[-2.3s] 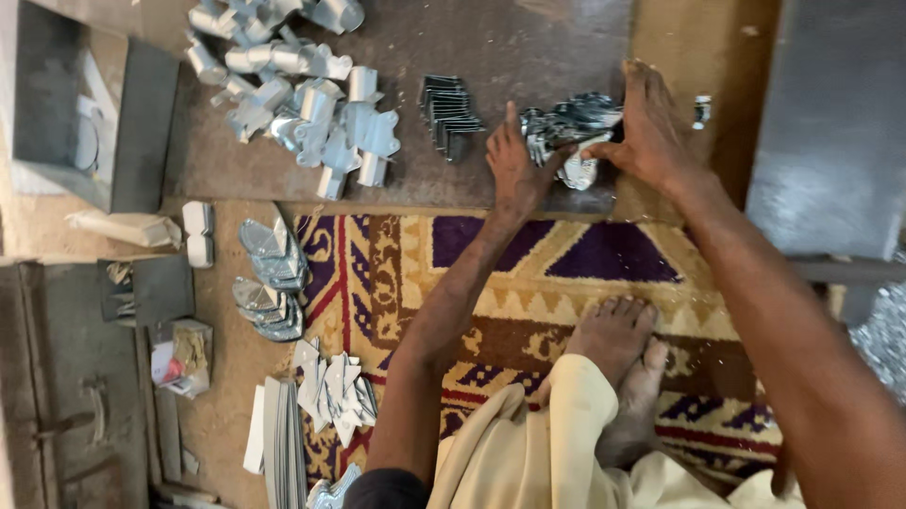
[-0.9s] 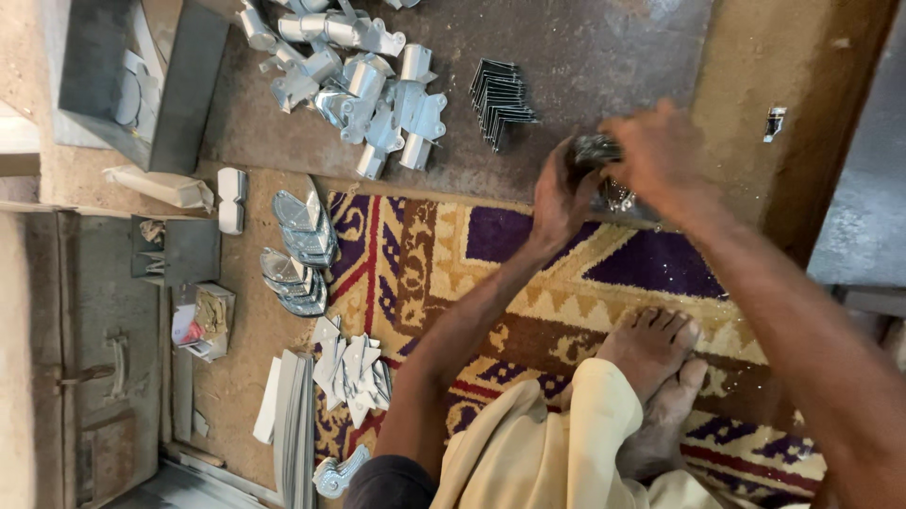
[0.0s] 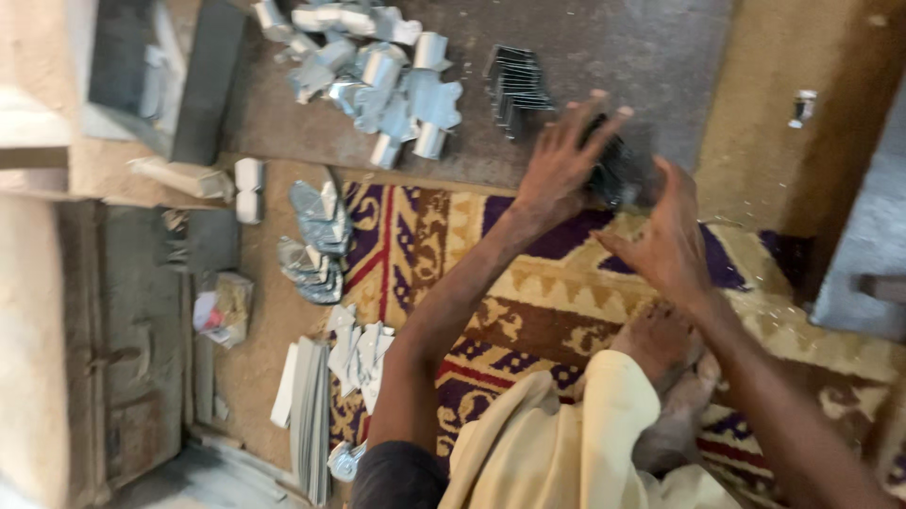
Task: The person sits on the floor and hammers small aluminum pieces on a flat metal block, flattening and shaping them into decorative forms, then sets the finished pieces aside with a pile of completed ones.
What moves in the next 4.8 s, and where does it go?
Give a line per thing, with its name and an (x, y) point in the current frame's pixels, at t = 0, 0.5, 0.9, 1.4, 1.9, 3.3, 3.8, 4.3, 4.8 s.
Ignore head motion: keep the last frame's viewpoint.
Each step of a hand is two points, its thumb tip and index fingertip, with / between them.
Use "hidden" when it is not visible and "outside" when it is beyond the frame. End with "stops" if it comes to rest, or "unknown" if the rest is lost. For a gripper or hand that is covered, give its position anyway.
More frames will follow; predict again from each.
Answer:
large stack of triangular metal corner pieces: (606, 167) (565, 142) (524, 117) (506, 100) stops
small stack of triangular metal corner pieces: (518, 88) (518, 88) (481, 52) (483, 39) stops
stack of rounded embossed metal pieces: (320, 215) (320, 215) (320, 215) (320, 215) (320, 215) (331, 209) (346, 202) (685, 232) (672, 257)
left hand: (601, 206)/(621, 115) (546, 163)/(568, 110) (501, 130)/(508, 76) (532, 199)/(485, 156) (635, 325)/(635, 308) (320, 195)/(298, 209) (329, 202)/(319, 196) (654, 209)/(669, 193) (634, 250)/(631, 190)
right hand: (595, 237)/(660, 159) (584, 309)/(591, 284) (579, 301)/(587, 282) (584, 298)/(593, 278) (623, 282)/(628, 272) (767, 315)/(750, 331) (756, 353)/(761, 357) (877, 401)/(892, 386) outside

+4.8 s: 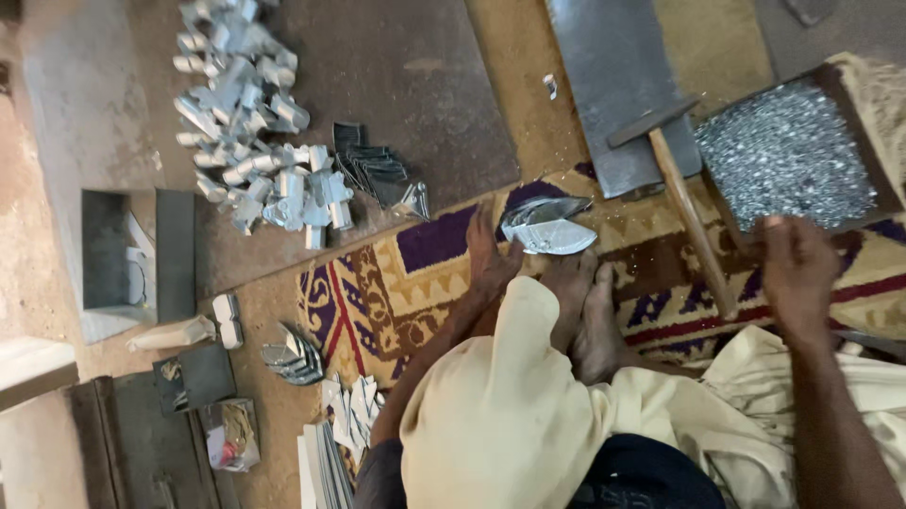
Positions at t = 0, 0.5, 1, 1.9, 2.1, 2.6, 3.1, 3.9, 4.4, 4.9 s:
rounded embossed metal corner piece: hidden hidden hidden hidden hidden (574, 208) (616, 194) (617, 193) (615, 191) (607, 185)
wooden-handled hammer: (677, 191) (677, 191) (677, 191) (677, 191) (677, 191) (677, 191) (724, 205) (710, 238) (724, 220) (707, 228)
left hand: (522, 236)/(489, 195) (579, 260)/(509, 219) (566, 272)/(547, 232) (546, 278)/(550, 261) (519, 249)/(521, 248) (548, 199)/(554, 204) (593, 179)/(592, 186) (597, 180)/(592, 185) (596, 177)/(592, 182) (583, 175)/(581, 184)
right hand: (770, 217)/(766, 225) (587, 246)/(607, 213) (772, 218)/(774, 210) (816, 230)/(828, 226) (807, 222)/(841, 196) (655, 193)/(677, 132) (722, 241)/(730, 268) (721, 270)/(729, 285) (728, 268)/(720, 279) (706, 263)/(694, 299)

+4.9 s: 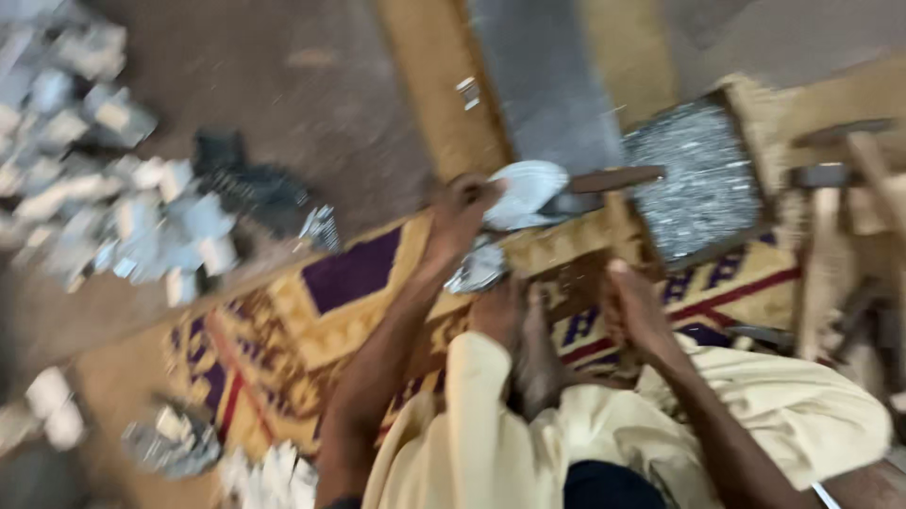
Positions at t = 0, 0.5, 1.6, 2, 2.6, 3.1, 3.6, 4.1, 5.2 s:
rounded embossed metal corner piece: (527, 195) (463, 222) (487, 205) (514, 199) (534, 192) (537, 189) (533, 183) (489, 177) (516, 222)
wooden-handled hammer: (624, 238) (622, 216) (622, 216) (623, 214) (633, 244) (623, 244) (683, 270) (623, 226) (629, 221)
left hand: (502, 186)/(499, 193) (447, 191)/(452, 186) (480, 191)/(472, 181) (504, 188)/(500, 182) (523, 186)/(517, 178) (527, 182)/(519, 183) (525, 177)/(517, 169) (473, 175)/(474, 174) (496, 198)/(497, 204)
right hand: (620, 266)/(611, 301) (676, 161)/(689, 155) (576, 210)/(580, 200) (608, 236)/(644, 211) (639, 280)/(628, 299) (628, 272)/(640, 272) (650, 282)/(635, 291) (644, 222)/(628, 258) (706, 213)/(706, 210)

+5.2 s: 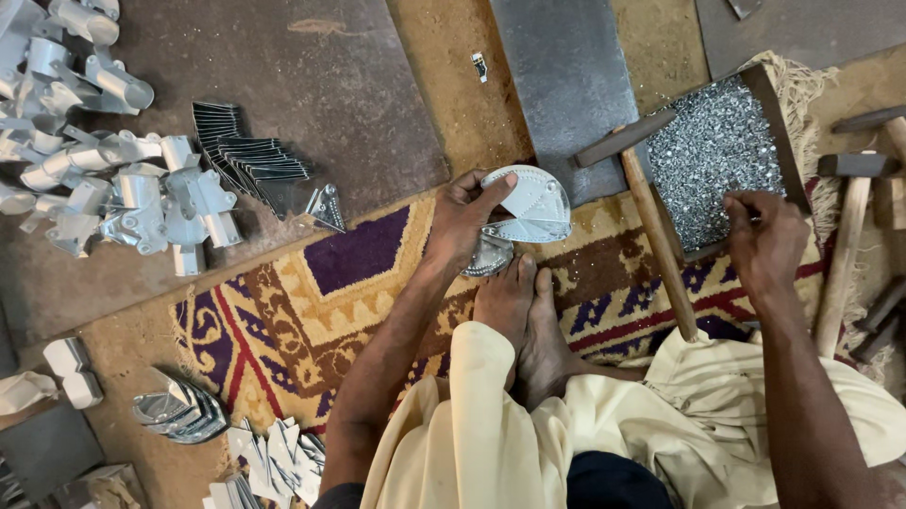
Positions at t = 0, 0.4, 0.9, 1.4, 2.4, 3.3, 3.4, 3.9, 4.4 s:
rounded embossed metal corner piece: (528, 205) (522, 212) (550, 208) (561, 196) (559, 189) (403, 147) stops
wooden-handled hammer: (653, 212) (653, 212) (649, 208) (656, 243) (655, 243) (643, 206) (643, 206) (643, 206) hidden
left hand: (509, 179)/(509, 185) (502, 187)/(500, 192) (529, 183)/(529, 186) (536, 175)/(535, 185) (538, 166)/(532, 176) (475, 268)/(432, 225) (482, 279)/(435, 237) (475, 270)/(453, 229) (461, 249)/(431, 234)
right hand: (730, 201)/(730, 198) (597, 200)/(606, 193) (633, 244)/(654, 244) (663, 281)/(654, 296) (644, 278)/(638, 264) (701, 213)/(708, 213) (711, 216)/(711, 220) (714, 217)/(717, 211) (563, 184)/(577, 166)

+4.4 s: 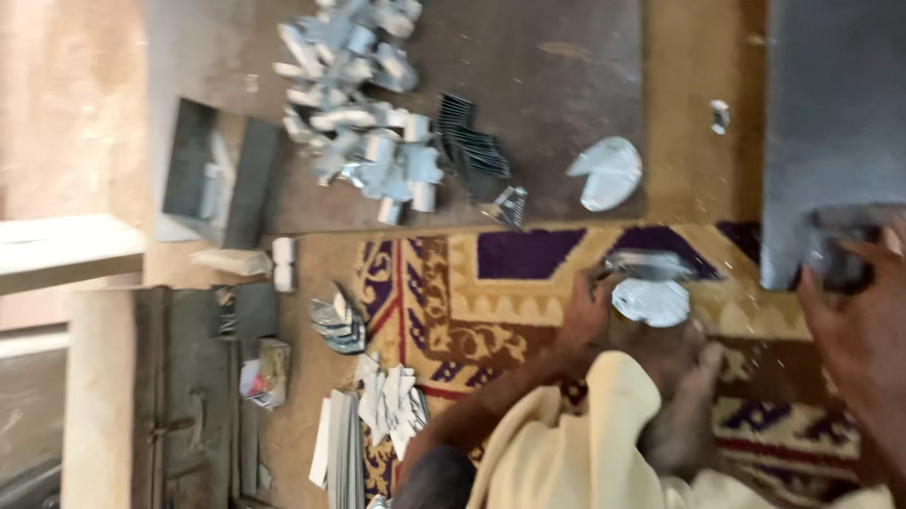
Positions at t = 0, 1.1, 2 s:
rounded embossed metal corner piece: hidden (743, 259) (766, 259)
wooden-handled hammer: hidden (881, 307) (904, 356)
left hand: (632, 289)/(605, 264) (702, 245)/(702, 250) (731, 241)/(717, 251)
right hand: (790, 262)/(819, 249) (847, 338)/(878, 338) outside/(869, 422)

